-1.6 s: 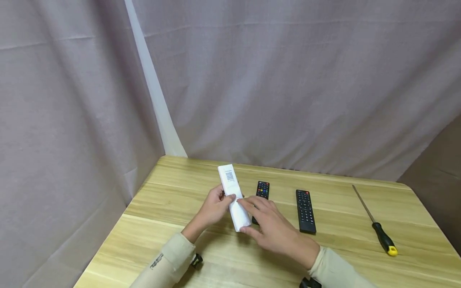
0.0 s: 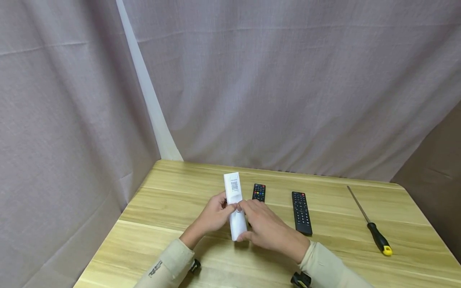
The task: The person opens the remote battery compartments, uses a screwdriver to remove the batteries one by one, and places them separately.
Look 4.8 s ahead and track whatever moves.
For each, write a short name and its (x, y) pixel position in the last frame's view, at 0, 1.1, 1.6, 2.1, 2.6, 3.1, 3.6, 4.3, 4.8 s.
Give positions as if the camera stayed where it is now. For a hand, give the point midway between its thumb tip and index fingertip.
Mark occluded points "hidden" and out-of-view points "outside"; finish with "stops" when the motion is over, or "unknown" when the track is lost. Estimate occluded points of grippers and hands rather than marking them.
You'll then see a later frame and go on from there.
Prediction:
white remote control: (236, 206) (235, 205) (235, 204) (237, 204) (230, 200) (221, 199) (210, 199) (206, 198) (203, 197)
white battery cover: (238, 223) (238, 223) (239, 221) (242, 220) (245, 215) (246, 216) (240, 214) (228, 224) (228, 222)
blue battery: hidden hidden hidden hidden (239, 212) (231, 213) (220, 212) (216, 211) (214, 210)
blue battery: hidden hidden hidden hidden (236, 214) (228, 214) (217, 214) (213, 212) (210, 211)
left hand: (246, 200) (245, 200) (245, 197) (247, 197) (240, 194) (231, 193) (221, 193) (216, 192) (213, 191)
right hand: (245, 223) (243, 224) (244, 222) (246, 221) (247, 215) (248, 215) (250, 215) (242, 232) (244, 233)

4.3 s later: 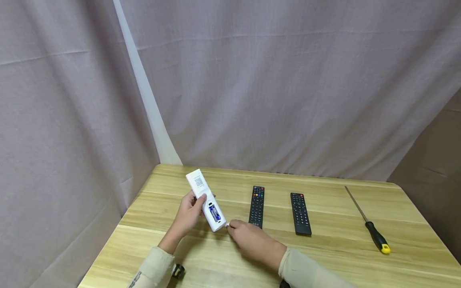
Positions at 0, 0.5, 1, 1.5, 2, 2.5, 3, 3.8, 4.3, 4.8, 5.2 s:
white battery cover: (228, 226) (228, 224) (230, 214) (232, 211) stops
screwdriver with black and yellow handle: (366, 220) (366, 220) (366, 220) (366, 220) (366, 220) (366, 220) (366, 220) (366, 219) (365, 221) (358, 214) (332, 204)
right hand: (242, 233) (244, 235) (243, 226) (246, 221) (246, 212) (254, 213) (294, 210) (377, 224) (376, 230) (371, 224) (343, 211)

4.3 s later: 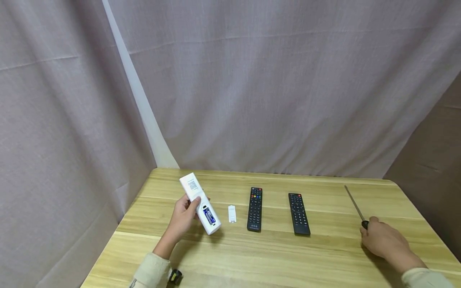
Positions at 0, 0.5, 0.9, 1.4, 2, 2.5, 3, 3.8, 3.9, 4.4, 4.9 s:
white remote control: (200, 203) (199, 203) (204, 203) (206, 199) (204, 189) (206, 190) (207, 189) (199, 189) stops
screwdriver with black and yellow handle: (363, 219) (356, 212) (330, 203) (294, 220) (272, 227) (266, 226) (261, 222) (261, 224) stops
blue battery: (211, 215) (210, 215) (214, 215) (217, 211) (217, 199) (218, 201) (219, 199) (213, 195) (214, 196) (216, 196) (216, 203)
blue battery: (208, 217) (207, 217) (211, 216) (214, 213) (215, 201) (216, 203) (217, 202) (212, 199) stops
left hand: (210, 196) (209, 197) (213, 195) (215, 192) (214, 183) (217, 185) (218, 186) (209, 185) (209, 185) (212, 185) (212, 187)
right hand: (374, 228) (369, 222) (341, 210) (306, 226) (286, 234) (281, 235) (276, 230) (272, 230) stops

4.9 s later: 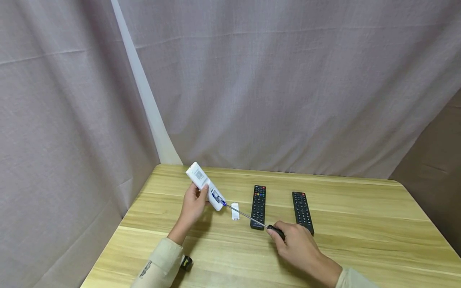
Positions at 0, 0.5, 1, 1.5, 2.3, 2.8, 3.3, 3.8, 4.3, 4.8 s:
screwdriver with black and yellow handle: (265, 226) (269, 227) (274, 225) (271, 225) (271, 224) (265, 227) (263, 224) (262, 224) (256, 224) (254, 224)
blue battery: (220, 200) (227, 206) (231, 206) (228, 210) stops
blue battery: (215, 198) (215, 201) (214, 202) (213, 203) (220, 201) (220, 200) (221, 197) stops
right hand: (277, 231) (280, 231) (285, 229) (283, 229) (281, 229) (276, 231) (273, 230) (271, 229) (264, 229) (262, 228)

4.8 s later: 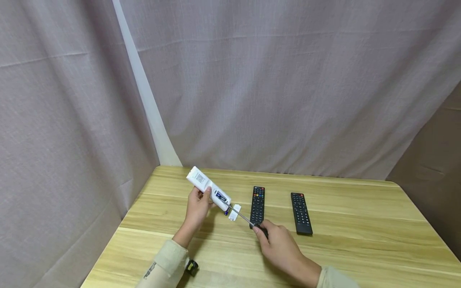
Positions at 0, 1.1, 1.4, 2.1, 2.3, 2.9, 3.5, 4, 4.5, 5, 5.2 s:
white remote control: (209, 189) (209, 192) (208, 192) (206, 191) (206, 192) (208, 202) (211, 208) stops
screwdriver with black and yellow handle: (253, 224) (251, 226) (252, 228) (255, 228) (259, 227) (272, 225) (281, 225) (281, 226) (284, 226) (302, 220) (310, 218)
blue battery: (222, 198) (234, 210) (242, 219) stops
left hand: (218, 186) (217, 189) (216, 189) (215, 188) (215, 187) (215, 192) (218, 201) (216, 203) (216, 203) (212, 199) (213, 199)
right hand: (262, 228) (261, 231) (261, 231) (264, 232) (267, 232) (281, 231) (291, 231) (292, 231) (293, 231) (311, 223) (318, 222)

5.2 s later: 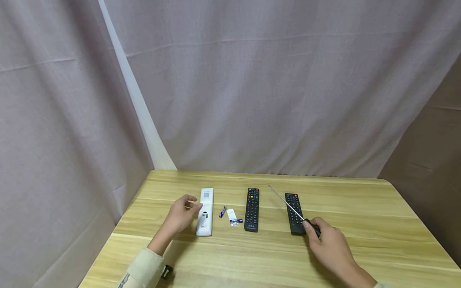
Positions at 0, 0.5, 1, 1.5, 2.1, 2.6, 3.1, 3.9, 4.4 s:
screwdriver with black and yellow handle: (303, 218) (316, 217) (323, 224) (321, 227) (342, 220) stops
left hand: (208, 202) (209, 205) (210, 206) (213, 206) (214, 208) (215, 207) (222, 208) (257, 203) (262, 202)
right hand: (311, 221) (327, 220) (334, 232) (333, 235) (350, 227) (353, 227) (331, 221) (323, 228) (319, 228)

